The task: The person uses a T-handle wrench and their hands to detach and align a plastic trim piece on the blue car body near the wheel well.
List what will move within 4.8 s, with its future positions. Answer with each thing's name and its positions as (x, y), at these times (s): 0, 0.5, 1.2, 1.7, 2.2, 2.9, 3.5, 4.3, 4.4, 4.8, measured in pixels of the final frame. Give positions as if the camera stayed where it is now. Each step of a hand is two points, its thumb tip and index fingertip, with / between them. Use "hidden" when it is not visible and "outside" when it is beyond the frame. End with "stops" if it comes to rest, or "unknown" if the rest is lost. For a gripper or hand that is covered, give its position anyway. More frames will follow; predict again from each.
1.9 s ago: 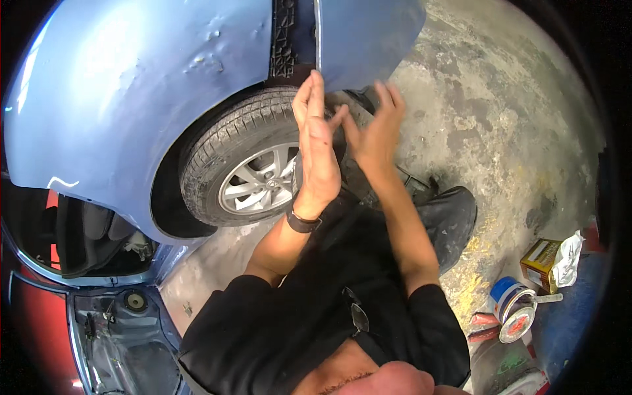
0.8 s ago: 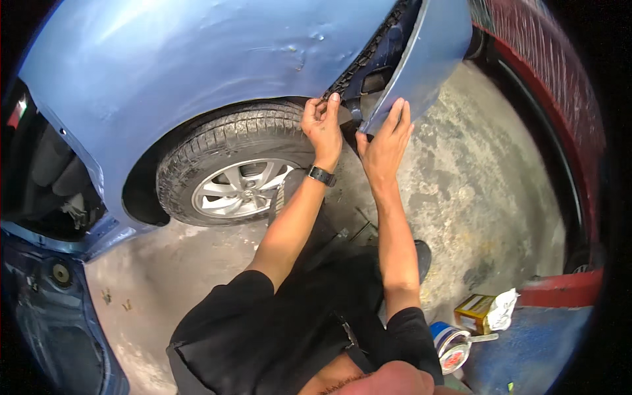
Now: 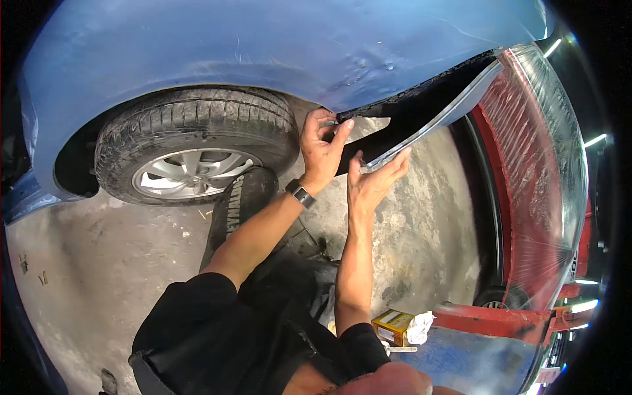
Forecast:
blue plastic bumper panel: (449, 112) (445, 117) (441, 116) (448, 114) (463, 151) (473, 145) (454, 145) (458, 120) (456, 119) (440, 121)
left hand: (351, 124)/(336, 112) (347, 120)/(340, 115) (345, 120)/(339, 116) (340, 122)/(333, 116) (365, 189)/(368, 161) (380, 205)/(375, 179) (352, 174)/(354, 146) (345, 155)/(338, 129) (338, 141)/(328, 118) (344, 114)/(334, 116)
right hand: (361, 155)/(411, 147) (363, 155)/(413, 146) (362, 156)/(411, 148) (361, 155)/(411, 149) (341, 172)/(356, 155) (399, 105)/(401, 98) (304, 151)/(304, 151) (334, 139)/(331, 122) (337, 142)/(337, 124) (340, 143)/(344, 122)

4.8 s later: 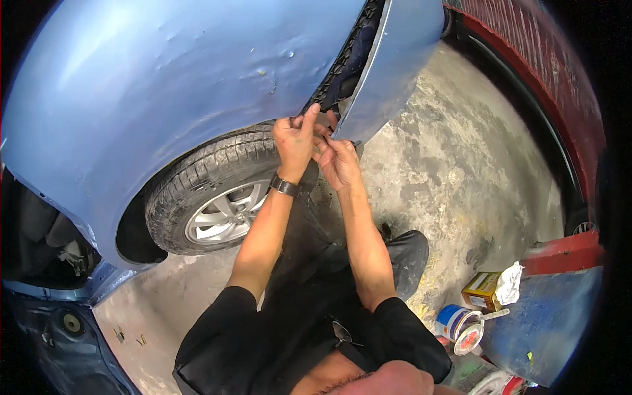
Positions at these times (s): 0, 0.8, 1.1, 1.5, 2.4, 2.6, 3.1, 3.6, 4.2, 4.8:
blue plastic bumper panel: (397, 59) (379, 90) (371, 105) (365, 91) (343, 120) (343, 119) (352, 121) (394, 111) (389, 127) (405, 93)
left hand: (316, 108)/(312, 114) (308, 138)/(301, 130) (326, 145)/(325, 126) (335, 145)/(320, 123) (329, 130)/(317, 119) (329, 136)/(317, 123) (340, 139)/(330, 122) (371, 151)/(331, 129) (370, 177)/(352, 138) (383, 184)/(358, 141)
right hand: (329, 136)/(328, 113) (328, 141)/(321, 130) (331, 146)/(321, 142) (436, 81)/(435, 89) (372, 230)/(370, 229) (366, 237)/(365, 237) (376, 234)/(375, 231) (367, 239)/(365, 237) (337, 222)/(331, 213) (323, 117)/(329, 105)

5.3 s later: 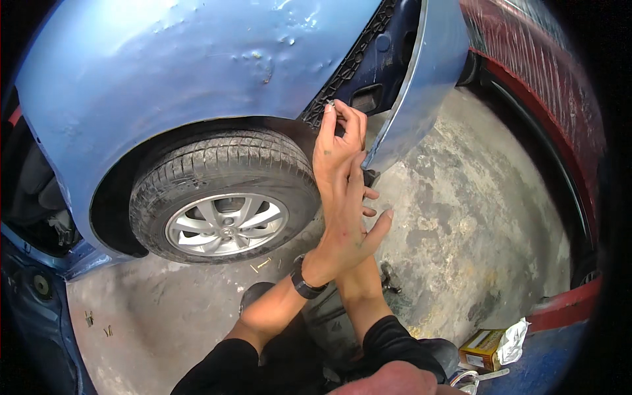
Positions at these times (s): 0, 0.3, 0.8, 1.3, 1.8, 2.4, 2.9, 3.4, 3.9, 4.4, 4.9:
blue plastic bumper panel: (427, 84) (429, 77) (431, 73) (430, 71) (430, 70) (427, 70) (424, 75) (417, 89) (416, 85) (415, 82) (414, 78)
right hand: (330, 108)/(335, 101) (327, 110)/(331, 102) (326, 107)/(331, 104) (327, 107)/(331, 103) (328, 108)/(332, 101) (329, 105)/(332, 98) (323, 104)/(328, 99) (313, 108)/(317, 100) (386, 265)/(384, 260) (369, 276)/(368, 273) (363, 268)/(368, 269)

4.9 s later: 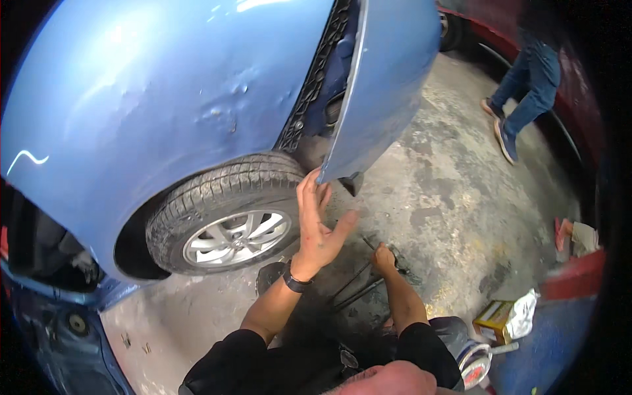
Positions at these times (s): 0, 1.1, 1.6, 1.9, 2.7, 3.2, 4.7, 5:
blue plastic bumper panel: (385, 79) (384, 58) (418, 67) (411, 66) (400, 55) (397, 50) (369, 70) (369, 70)
metal T-handle wrench: (357, 275) (436, 282) (386, 264) (373, 253) (349, 222) (353, 213) (349, 215) (360, 219)
left hand: (346, 212)/(317, 170) (322, 192)/(340, 171) (334, 187)/(350, 177) (343, 182)/(353, 177) (355, 177)/(353, 183) (356, 179)/(352, 185) (351, 177)/(373, 192) (352, 177)/(373, 194)
right hand: (374, 252)/(379, 252) (468, 327)/(447, 332) (425, 283)/(404, 285) (416, 260)/(397, 268) (414, 245)/(401, 248) (413, 245)/(411, 244) (421, 252)/(395, 251) (444, 290)/(465, 258)

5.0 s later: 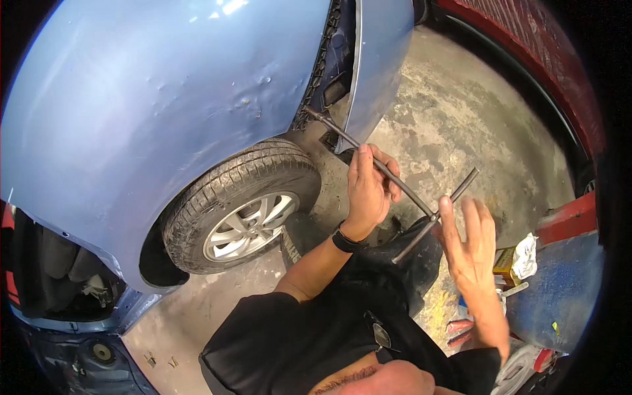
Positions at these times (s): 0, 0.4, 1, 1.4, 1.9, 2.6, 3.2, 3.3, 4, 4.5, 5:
blue plastic bumper panel: (380, 64) (380, 64) (380, 64) (380, 64) (385, 68) (391, 80) (397, 88) (399, 89) (397, 87) (395, 87) (390, 85)
metal T-handle wrench: (383, 168) (388, 159) (392, 156) (386, 155) (373, 167) (382, 165) (385, 170) (387, 167) (382, 171) (382, 171) (377, 166)
left hand: (360, 145)/(379, 157) (359, 132)/(379, 144) (356, 125)/(375, 136) (344, 141)/(361, 149) (353, 154)/(352, 145) (342, 143)/(360, 140) (343, 137)/(363, 144) (345, 134)/(365, 142) (342, 132)/(363, 142) (339, 132)/(360, 140) (341, 135)/(364, 145)
right hand: (451, 225)/(462, 191) (439, 212)/(440, 216) (463, 188)/(459, 203) (444, 225)/(434, 184) (421, 237)/(418, 199) (439, 223)/(453, 195) (431, 221)/(436, 202) (428, 210)/(431, 210) (438, 219)/(447, 205) (460, 209)/(465, 197) (415, 207)/(404, 175)

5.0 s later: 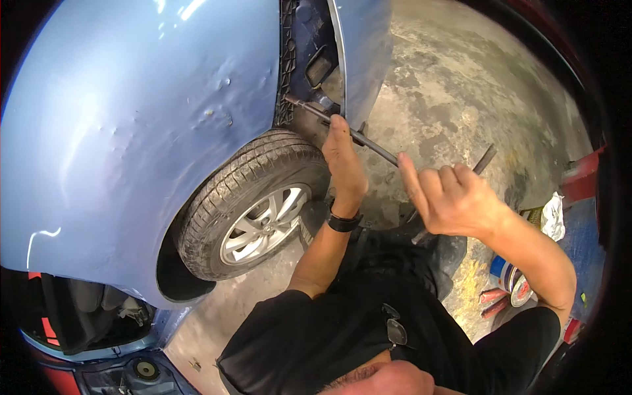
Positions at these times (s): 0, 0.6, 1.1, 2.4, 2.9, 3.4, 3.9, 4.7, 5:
metal T-handle wrench: (377, 149) (374, 151) (369, 145) (373, 150) (377, 161) (369, 151) (367, 148) (364, 156) (365, 155)
left hand: (330, 120)/(360, 126) (330, 122)/(350, 140) (335, 123)/(353, 142) (330, 123)/(351, 111) (320, 123)/(341, 106) (333, 125)/(339, 108) (332, 131)/(348, 109) (282, 114)/(276, 116) (282, 113)/(276, 120)
right hand: (427, 191)/(408, 157) (433, 184)/(440, 151) (434, 191)/(406, 159) (412, 185)/(402, 180) (433, 220)/(392, 235) (440, 188)/(400, 176) (412, 188)/(402, 171) (401, 181)/(386, 168) (407, 179)/(387, 172)

